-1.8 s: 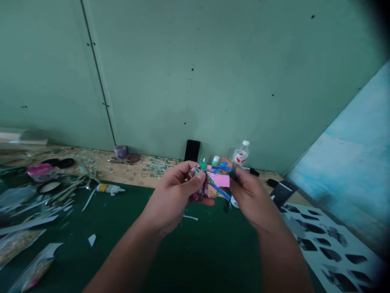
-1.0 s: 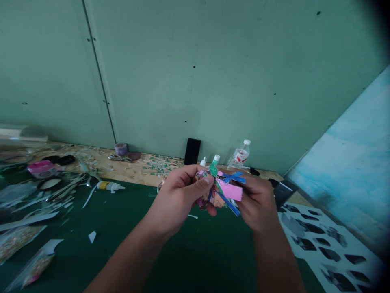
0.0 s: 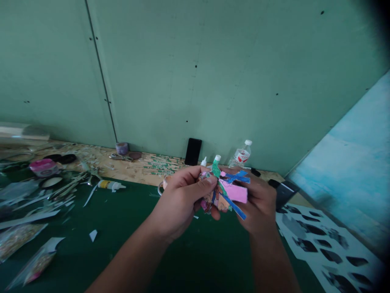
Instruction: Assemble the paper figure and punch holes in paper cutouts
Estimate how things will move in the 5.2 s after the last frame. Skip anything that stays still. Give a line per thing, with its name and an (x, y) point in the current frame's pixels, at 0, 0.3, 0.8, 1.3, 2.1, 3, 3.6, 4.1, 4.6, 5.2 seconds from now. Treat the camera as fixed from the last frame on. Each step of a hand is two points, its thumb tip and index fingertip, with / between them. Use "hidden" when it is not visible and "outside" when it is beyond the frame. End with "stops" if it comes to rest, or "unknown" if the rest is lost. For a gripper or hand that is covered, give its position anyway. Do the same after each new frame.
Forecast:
colorful paper figure: (222, 191) (222, 191) (222, 194) (224, 199) stops
left hand: (218, 176)/(222, 188) (218, 175)/(224, 189) (220, 179)/(219, 193) (223, 183)/(219, 196) (220, 181)/(217, 195) (225, 184)/(217, 196) (219, 182)/(215, 196) (219, 181)/(217, 196) (223, 183)/(216, 196) (225, 181)/(218, 196)
right hand: (223, 186)/(220, 170) (225, 185)/(219, 172) (225, 188)/(218, 175) (226, 192)/(218, 182) (228, 190)/(223, 183) (232, 192)/(221, 189) (224, 188)/(218, 189) (226, 189)/(219, 181) (226, 188)/(220, 174) (225, 191)/(214, 180)

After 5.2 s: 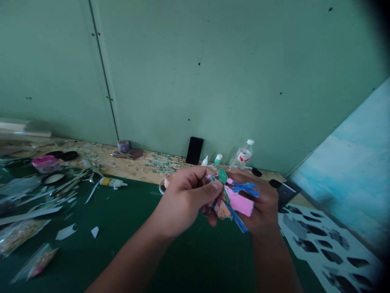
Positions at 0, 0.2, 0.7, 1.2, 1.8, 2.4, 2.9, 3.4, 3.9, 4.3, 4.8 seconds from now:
colorful paper figure: (227, 198) (228, 200) (220, 184) (220, 182) (221, 183) (221, 183) (220, 180) (217, 173) (215, 177) (218, 178) (217, 172)
left hand: (230, 180)/(222, 194) (227, 185)/(221, 199) (219, 174)/(215, 187) (219, 173)/(215, 186) (219, 174)/(216, 185) (218, 174)/(217, 186) (220, 176)/(218, 186) (220, 178)/(220, 182) (215, 181)/(223, 176) (214, 183)/(224, 177) (219, 177)/(218, 187)
right hand: (229, 189)/(219, 179) (231, 191)/(220, 183) (243, 168)/(234, 161) (233, 170)/(228, 177) (234, 173)/(230, 179) (236, 171)/(232, 180) (234, 172)/(237, 172) (228, 177)/(223, 171) (228, 177)/(223, 175) (229, 178)/(225, 178) (229, 176)/(225, 174)

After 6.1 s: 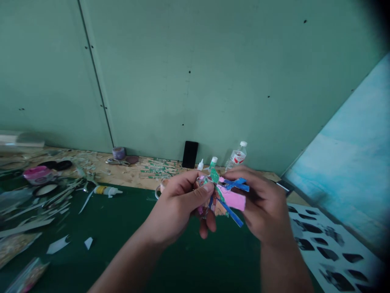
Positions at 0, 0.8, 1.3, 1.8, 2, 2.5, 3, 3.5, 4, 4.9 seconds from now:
left hand: (215, 183)/(214, 197) (214, 182)/(213, 197) (214, 182)/(211, 198) (214, 183)/(207, 199) (214, 182)/(208, 199) (211, 180)/(207, 197) (213, 182)/(208, 199) (214, 185)/(208, 201) stops
right hand: (228, 188)/(223, 179) (224, 187)/(221, 179) (224, 187)/(220, 181) (224, 189)/(221, 182) (225, 188)/(222, 181) (221, 186)/(218, 179) (222, 188)/(218, 182) (227, 188)/(224, 185) (223, 190)/(225, 194) (223, 189)/(226, 198)

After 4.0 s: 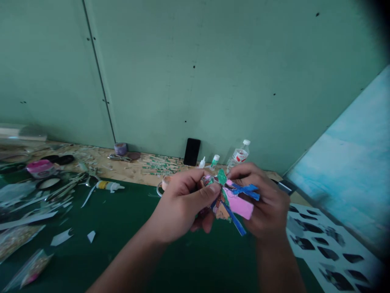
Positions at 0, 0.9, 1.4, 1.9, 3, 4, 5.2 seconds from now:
colorful paper figure: (227, 200) (227, 201) (225, 199) (223, 194) (222, 190) (246, 212) hidden
left hand: (220, 183)/(214, 200) (221, 184)/(213, 202) (220, 181)/(212, 198) (217, 178)/(212, 194) (221, 180)/(212, 199) (245, 202)/(236, 214) unknown
right hand: (228, 188)/(231, 192) (229, 187)/(231, 197) (228, 185)/(230, 194) (228, 184)/(232, 184) (232, 173)/(231, 170) (373, 209)/(377, 206) unknown

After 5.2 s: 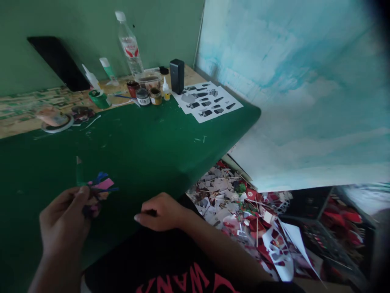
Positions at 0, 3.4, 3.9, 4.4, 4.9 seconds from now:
colorful paper figure: hidden (122, 185) (99, 196) (91, 209) (80, 228)
green pencil: hidden (86, 171) (36, 203) (1, 235) outside
clear plastic sheet: hidden hidden hidden (137, 171) (110, 186)

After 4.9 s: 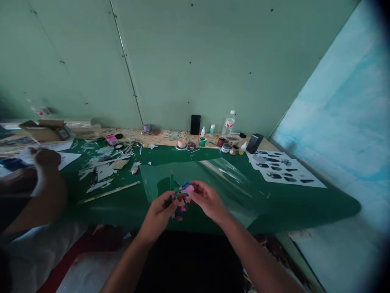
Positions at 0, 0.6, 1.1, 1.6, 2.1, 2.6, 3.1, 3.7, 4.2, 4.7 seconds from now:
colorful paper figure: (183, 197) (197, 154) (192, 145) stops
green pencil: (172, 184) (173, 178) (167, 179) (190, 172) (179, 173) (175, 175) (177, 165) (178, 156) stops
clear plastic sheet: (204, 186) (204, 186) (196, 183) (201, 184) (202, 185) (202, 185) (203, 186) (202, 185) (198, 190) (199, 187)
left hand: (180, 198)/(182, 198) (177, 190)/(179, 181) (172, 185)/(174, 179) (191, 178)/(192, 176) (181, 180)/(181, 183) (177, 176)/(177, 186) (183, 152)/(180, 150) (164, 182)/(161, 172) (161, 185)/(160, 174) (164, 188)/(163, 177)
right hand: (191, 191)/(190, 184) (199, 149)/(199, 151) (208, 181)/(207, 174) (212, 191)/(211, 187) (212, 189)/(210, 184) (212, 189)/(210, 184) (212, 188)/(211, 184) (211, 188)/(210, 183) (208, 189)/(206, 178) (207, 187)/(208, 176)

